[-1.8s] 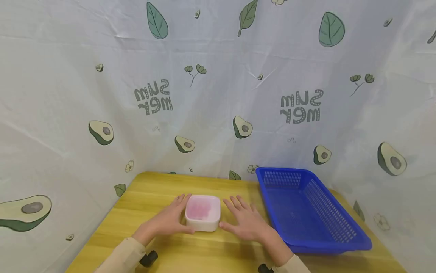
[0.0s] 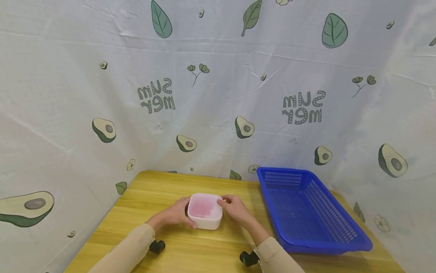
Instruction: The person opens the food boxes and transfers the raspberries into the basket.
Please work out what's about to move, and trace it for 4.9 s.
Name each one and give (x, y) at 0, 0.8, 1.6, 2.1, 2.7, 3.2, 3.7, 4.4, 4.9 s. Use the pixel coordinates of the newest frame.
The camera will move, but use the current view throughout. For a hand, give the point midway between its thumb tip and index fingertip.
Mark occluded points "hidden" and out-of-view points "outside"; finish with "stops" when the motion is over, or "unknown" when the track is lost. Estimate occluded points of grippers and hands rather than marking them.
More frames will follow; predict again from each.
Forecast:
right hand: (226, 200) (226, 202) (227, 201) (227, 201) (227, 198) (227, 195) (228, 191) (229, 194) (235, 207)

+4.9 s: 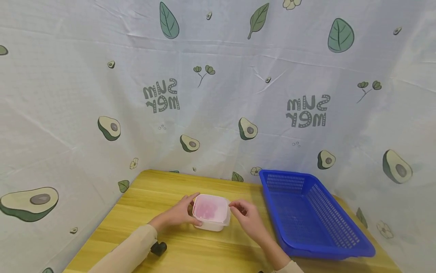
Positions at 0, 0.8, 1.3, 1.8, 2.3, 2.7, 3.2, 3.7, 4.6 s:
translucent plastic lid: (211, 209) (212, 208) (224, 205) (231, 193) (234, 193) (235, 193) (234, 195) stops
right hand: (238, 209) (238, 219) (248, 211) (254, 203) (257, 202) (258, 201) (256, 200) (255, 205) (232, 194)

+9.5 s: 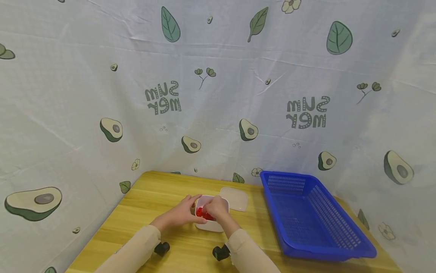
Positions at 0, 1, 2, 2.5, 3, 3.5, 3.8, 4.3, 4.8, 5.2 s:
red raspberry: hidden hidden hidden (200, 205) (203, 197) (214, 188) (225, 182) (251, 178) (273, 183) (281, 192)
right hand: (211, 212) (211, 211) (212, 208) (211, 205) (213, 199) (224, 190) (235, 183) (262, 178) (284, 184) (297, 194)

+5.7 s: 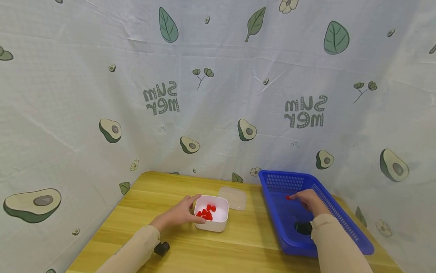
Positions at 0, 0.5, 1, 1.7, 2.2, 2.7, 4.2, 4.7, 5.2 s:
right hand: (305, 200) (307, 201) (292, 193) (269, 176) (252, 177) (236, 184) (212, 201) (210, 208) (211, 210)

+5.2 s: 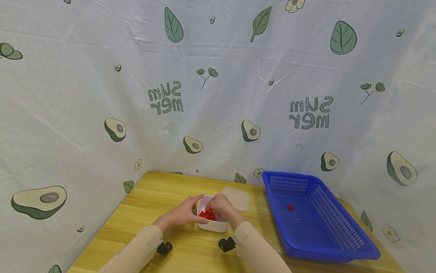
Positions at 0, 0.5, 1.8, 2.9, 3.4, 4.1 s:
red raspberry: hidden hidden hidden (223, 190) (241, 185) (265, 180)
right hand: (213, 210) (213, 213) (213, 209) (230, 191) (248, 184) (273, 180)

